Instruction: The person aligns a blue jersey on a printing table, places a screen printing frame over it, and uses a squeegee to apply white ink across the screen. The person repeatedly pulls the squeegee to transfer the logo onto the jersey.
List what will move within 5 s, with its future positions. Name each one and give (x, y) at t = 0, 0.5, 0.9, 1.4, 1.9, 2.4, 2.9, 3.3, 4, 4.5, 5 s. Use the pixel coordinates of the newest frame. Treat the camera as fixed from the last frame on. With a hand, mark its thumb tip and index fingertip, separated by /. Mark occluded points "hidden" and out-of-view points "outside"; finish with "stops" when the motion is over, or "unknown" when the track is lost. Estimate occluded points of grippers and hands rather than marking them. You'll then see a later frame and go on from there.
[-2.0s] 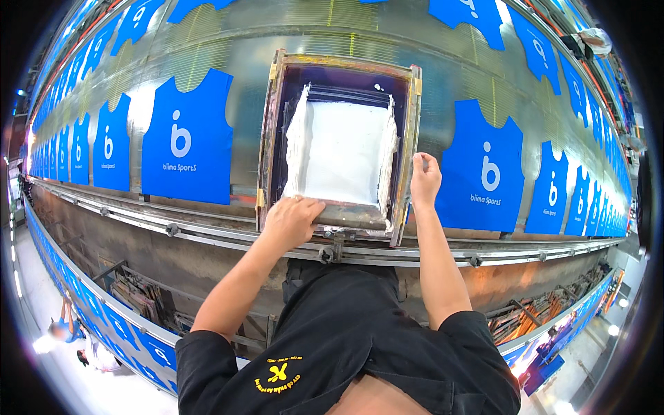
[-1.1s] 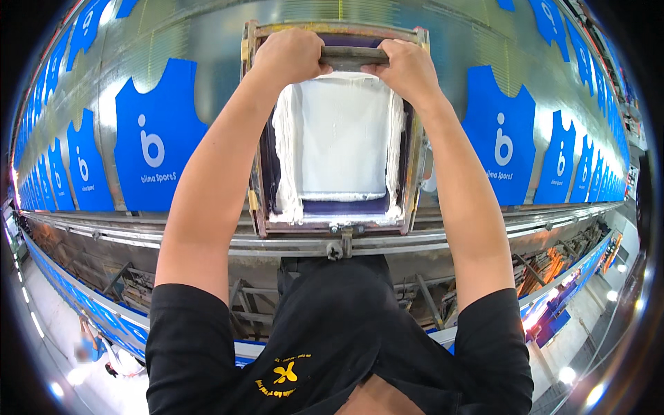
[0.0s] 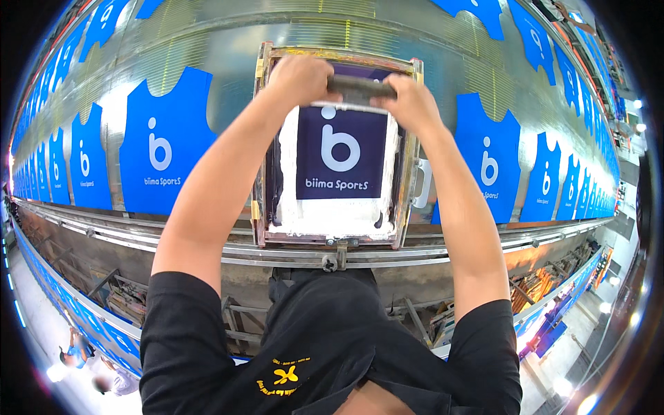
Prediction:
wooden screen printing frame: (338, 146) (338, 146) (338, 146) (338, 146) (338, 146) (339, 146) (323, 155) (196, 146) (190, 147) (174, 150) (174, 150)
squeegee: (348, 88) (339, 205) (349, 79) (333, 214) (351, 152) (345, 108) (329, 227) (189, 215) (162, 109) (163, 91) (167, 211)
left hand: (339, 101)/(320, 84) (322, 207)/(312, 201) (341, 93)/(320, 78) (320, 222)/(303, 212) (338, 165)/(328, 142) (330, 120)/(325, 103) (300, 239)/(312, 218) (173, 226)/(177, 207) (149, 119)/(151, 111) (155, 103)/(149, 97) (152, 219)/(156, 205)
right hand: (372, 100)/(385, 91) (368, 213)/(369, 201) (368, 91)/(384, 81) (348, 224)/(363, 212) (430, 151)/(432, 151) (428, 153)/(426, 154) (439, 148)/(437, 145) (272, 141)/(276, 139) (233, 148)/(246, 145) (174, 97)/(187, 80) (187, 223)/(179, 213)

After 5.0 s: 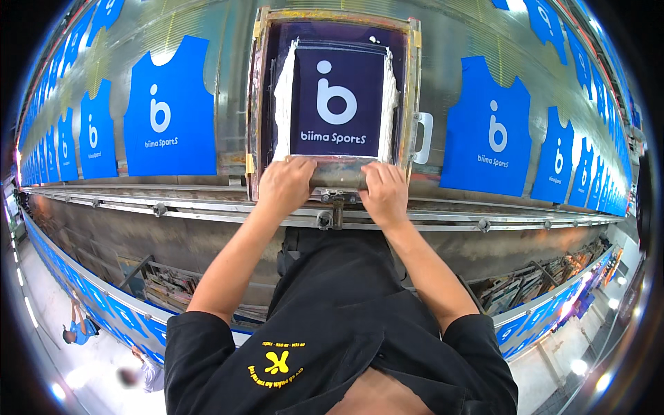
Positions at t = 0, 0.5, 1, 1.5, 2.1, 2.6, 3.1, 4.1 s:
wooden screen printing frame: (334, 107) (334, 107) (334, 107) (334, 107) (334, 107) (334, 107) (343, 104) (210, 103)
squeegee: (335, 173) (337, 130) (341, 76) (343, 54) (336, 167) (341, 152) (343, 47) (198, 177)
left hand: (303, 183)/(313, 165) (321, 136)/(305, 127) (325, 81)/(314, 74) (330, 67)/(315, 55) (323, 175)/(308, 165) (325, 162)/(315, 140) (324, 54)/(325, 41) (179, 189)/(188, 168)
right hand: (362, 187)/(365, 174) (360, 144)/(372, 127) (365, 86)/(377, 76) (363, 64)/(383, 55) (357, 179)/(370, 165) (387, 128)/(392, 125) (426, 110)/(425, 115) (283, 89)/(290, 92)

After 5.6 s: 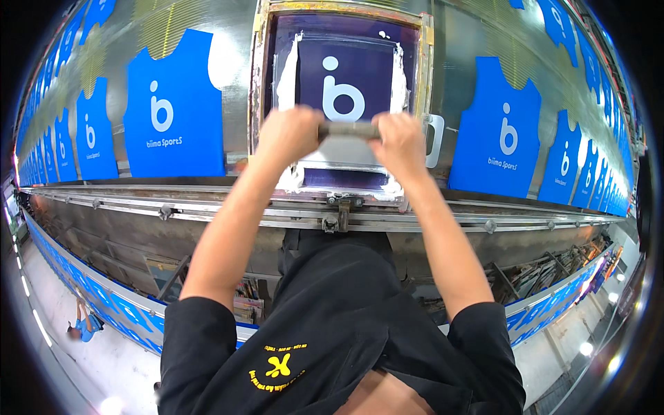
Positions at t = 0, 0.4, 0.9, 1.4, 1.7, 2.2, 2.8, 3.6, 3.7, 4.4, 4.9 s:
wooden screen printing frame: (342, 102) (342, 102) (342, 102) (342, 102) (342, 102) (342, 102) (342, 102) (348, 96) (347, 93) (218, 92) (200, 100)
squeegee: (342, 131) (344, 194) (351, 36) (342, 122) (347, 89) (343, 128) (335, 155) (347, 87) (340, 134) (200, 170) (159, 122)
left hand: (318, 131)/(315, 124) (309, 211)/(321, 183) (341, 52)/(321, 36) (327, 125)/(311, 114) (332, 102)/(315, 88) (326, 131)/(312, 123) (324, 168)/(308, 148) (327, 101)/(330, 82) (319, 147)/(328, 125) (182, 182)/(190, 161) (147, 130)/(150, 122)
right hand: (371, 132)/(377, 120) (366, 213)/(367, 196) (372, 50)/(390, 36) (364, 128)/(378, 113) (368, 102)/(384, 85) (372, 137)/(379, 122) (354, 151)/(372, 146) (439, 101)/(437, 104) (440, 99)/(438, 101) (295, 83)/(298, 85) (237, 95)/(247, 96)

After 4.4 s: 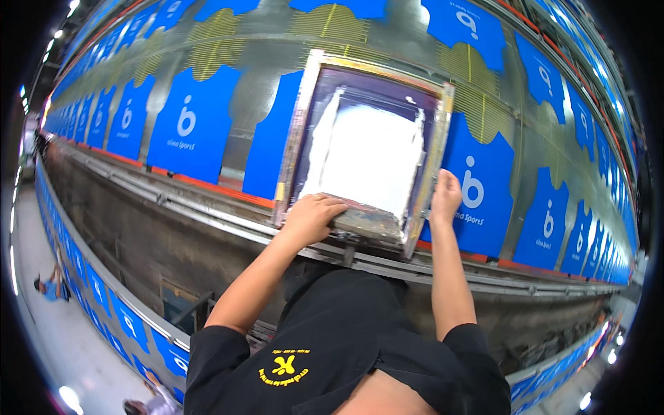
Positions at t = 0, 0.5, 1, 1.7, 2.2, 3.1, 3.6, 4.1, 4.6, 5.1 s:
wooden screen printing frame: (364, 153) (332, 151) (325, 149) (325, 149) (325, 149) (325, 149) (325, 149) (325, 149) (336, 151) (330, 148)
squeegee: (353, 219) (322, 156) (343, 98) (309, 207) (326, 140) (335, 105) (308, 199) (319, 198) (336, 97) (299, 207)
left hand: (324, 224)/(343, 207) (301, 156)/(305, 150) (324, 101)/(319, 93) (280, 212)/(290, 196) (312, 149)/(301, 136) (321, 116)/(311, 105) (297, 196)/(284, 186) (307, 206)/(301, 188) (321, 104)/(322, 95) (282, 208)/(291, 196)
right hand: (442, 172)/(438, 173) (399, 164)/(401, 168) (371, 113)/(390, 101) (326, 228)/(328, 210) (341, 154)/(356, 141) (346, 117)/(364, 106) (325, 207)/(336, 194) (333, 201)/(352, 199) (407, 167)/(408, 172) (409, 154)/(413, 155)

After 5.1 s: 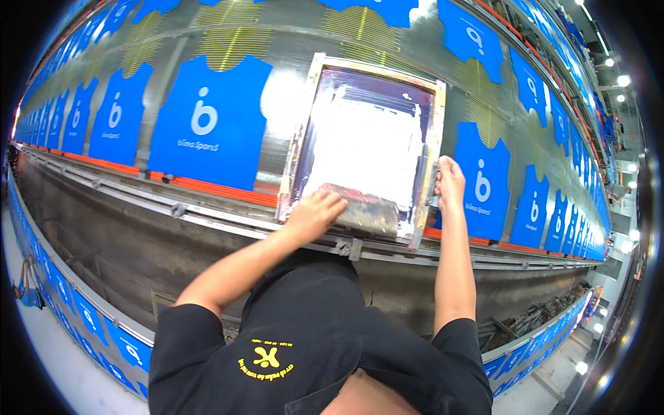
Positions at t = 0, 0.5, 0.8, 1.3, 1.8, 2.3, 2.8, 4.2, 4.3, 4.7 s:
wooden screen printing frame: (363, 150) (272, 123) (218, 122) (223, 128) (212, 122) stops
squeegee: (353, 210) (251, 190) (192, 179) (222, 76) (217, 92) (190, 200) (222, 64) (192, 154) (193, 159) (202, 132)
left hand: (333, 212)/(344, 199) (231, 197)/(240, 178) (176, 186)/(182, 171) (208, 83)/(208, 75) (204, 100)/(202, 92) (171, 208)/(178, 190) (207, 78)/(209, 67) (180, 163)/(176, 152) (182, 167)/(180, 154) (186, 138)/(193, 125)
right hand: (443, 158)/(442, 158) (356, 136)/(357, 138) (284, 129)/(289, 131) (276, 129)/(289, 131) (233, 102)/(239, 92) (211, 219)/(206, 202) (232, 75)/(249, 69) (203, 167)/(215, 158) (201, 168)/(219, 160) (265, 121)/(274, 125)

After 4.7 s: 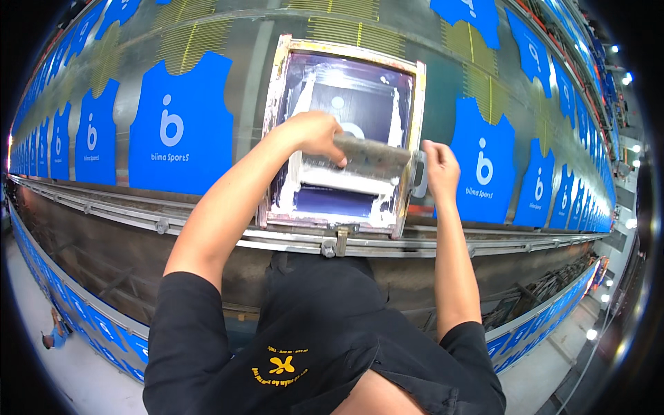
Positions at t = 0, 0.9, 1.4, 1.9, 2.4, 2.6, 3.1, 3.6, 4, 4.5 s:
wooden screen printing frame: (342, 137) (345, 140) (215, 125) (193, 125) (189, 129) stops
squeegee: (357, 158) (336, 216) (199, 193) (173, 188) (178, 86) (188, 72) (175, 191) (180, 103) (178, 133) (186, 73)
left hand: (339, 165)/(331, 145) (309, 228)/(321, 208) (181, 201)/(186, 186) (157, 200)/(157, 181) (170, 96)/(166, 88) (177, 83)/(173, 76) (159, 201)/(162, 187) (169, 117)/(165, 106) (167, 139)/(163, 130) (177, 89)/(170, 80)
right hand: (423, 149)/(424, 150) (440, 137)/(441, 134) (288, 124)/(294, 124) (251, 127)/(260, 129) (189, 91)/(206, 77) (196, 78)/(211, 67) (197, 209)/(188, 194) (195, 112)/(206, 101) (196, 140)/(198, 125) (196, 84)/(213, 73)

